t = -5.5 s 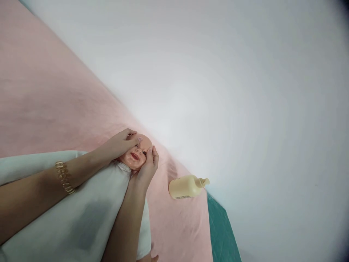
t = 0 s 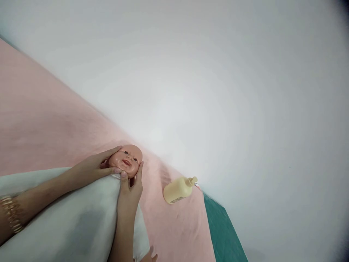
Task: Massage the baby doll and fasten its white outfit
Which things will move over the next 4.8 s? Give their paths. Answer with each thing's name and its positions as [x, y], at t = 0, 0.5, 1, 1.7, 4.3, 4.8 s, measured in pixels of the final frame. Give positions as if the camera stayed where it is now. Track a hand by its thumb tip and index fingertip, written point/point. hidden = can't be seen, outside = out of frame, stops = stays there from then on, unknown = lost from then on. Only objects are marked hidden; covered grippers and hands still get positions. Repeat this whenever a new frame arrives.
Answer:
left hand: [121, 167]/[122, 147] [115, 156]/[121, 147] unknown
right hand: [126, 170]/[143, 162] [136, 171]/[143, 163] [129, 169]/[144, 162] [139, 170]/[144, 162] unknown

